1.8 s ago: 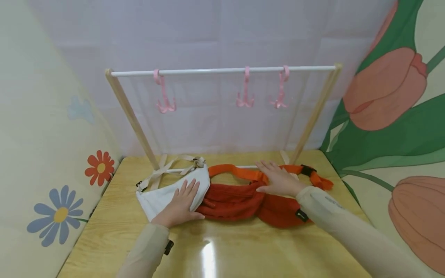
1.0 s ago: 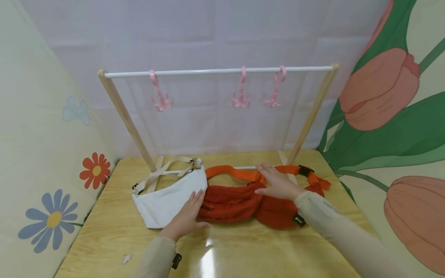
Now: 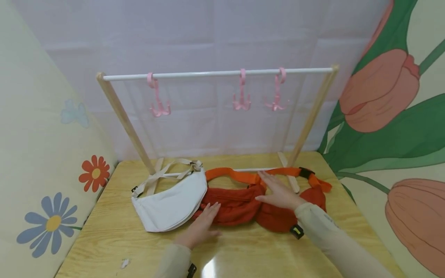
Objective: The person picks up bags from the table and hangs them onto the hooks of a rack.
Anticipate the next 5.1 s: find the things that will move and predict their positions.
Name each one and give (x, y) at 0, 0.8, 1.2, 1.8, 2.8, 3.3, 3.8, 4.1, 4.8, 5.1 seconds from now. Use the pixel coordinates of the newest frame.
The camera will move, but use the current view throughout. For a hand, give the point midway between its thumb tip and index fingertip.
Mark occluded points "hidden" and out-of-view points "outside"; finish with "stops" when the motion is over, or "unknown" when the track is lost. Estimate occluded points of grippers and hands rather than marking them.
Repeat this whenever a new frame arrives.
red waist bag with orange strap: (231, 206) (231, 205) (231, 203) (232, 200) (237, 186) (249, 178) (255, 174) (255, 173) (251, 175) (246, 177)
left hand: (222, 221) (220, 218) (219, 210) (225, 207) (221, 208) (219, 206) (218, 204) (215, 202) (206, 196) (209, 195)
right hand: (259, 185) (261, 185) (267, 185) (258, 185) (265, 161) (274, 151) (285, 148) (289, 147) stops

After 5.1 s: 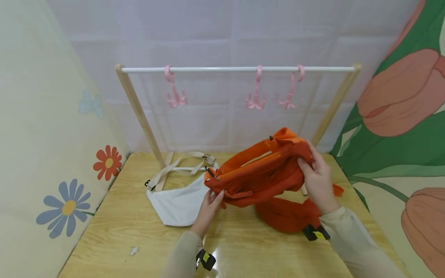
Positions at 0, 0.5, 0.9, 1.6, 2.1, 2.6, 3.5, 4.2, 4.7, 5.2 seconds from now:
red waist bag with orange strap: (257, 176) (252, 178) (250, 176) (242, 173) (237, 173) (235, 178) (234, 178) (236, 179) (239, 180) (244, 184)
left hand: (218, 192) (217, 187) (207, 177) (197, 162) (197, 154) (200, 151) (200, 149) (196, 158) (197, 168) (199, 178)
right hand: (306, 147) (304, 149) (296, 161) (289, 168) (289, 161) (267, 168) (265, 173) (280, 160) (287, 147) (290, 137)

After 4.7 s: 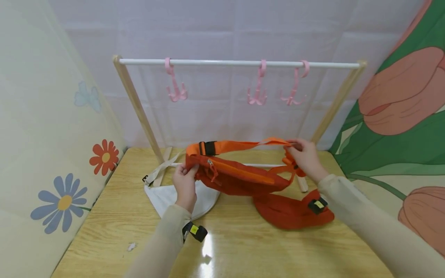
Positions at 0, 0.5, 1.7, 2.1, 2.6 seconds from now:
red waist bag with orange strap: (240, 178) (245, 182) (265, 177) (274, 173) (267, 176)
left hand: (197, 164) (199, 175) (219, 185) (230, 167) (238, 169)
right hand: (289, 144) (292, 135) (283, 118) (283, 115) (280, 112)

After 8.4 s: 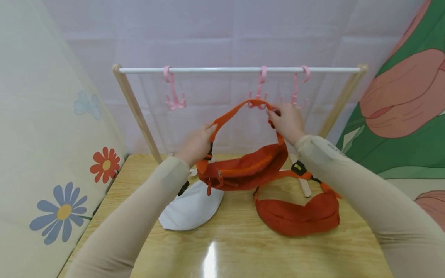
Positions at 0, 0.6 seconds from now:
left hand: (215, 131) (223, 139)

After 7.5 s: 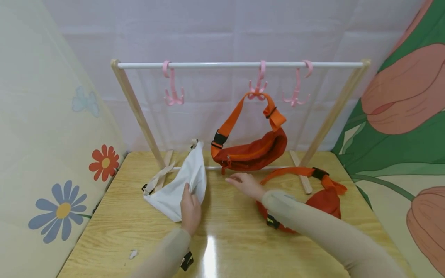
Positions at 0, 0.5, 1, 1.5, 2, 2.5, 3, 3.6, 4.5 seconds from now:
white bag with beige strap: (183, 188) (187, 184) (188, 182) (187, 177) (191, 175) (209, 174) (223, 172) (231, 172) (240, 172)
left hand: (190, 190) (196, 192) (203, 191) (200, 190) (168, 178) (173, 161) (186, 154) (197, 149) (197, 145)
right hand: (230, 179) (207, 181) (199, 181) (201, 178) (207, 174) (228, 170) (243, 168) (250, 167) (260, 169)

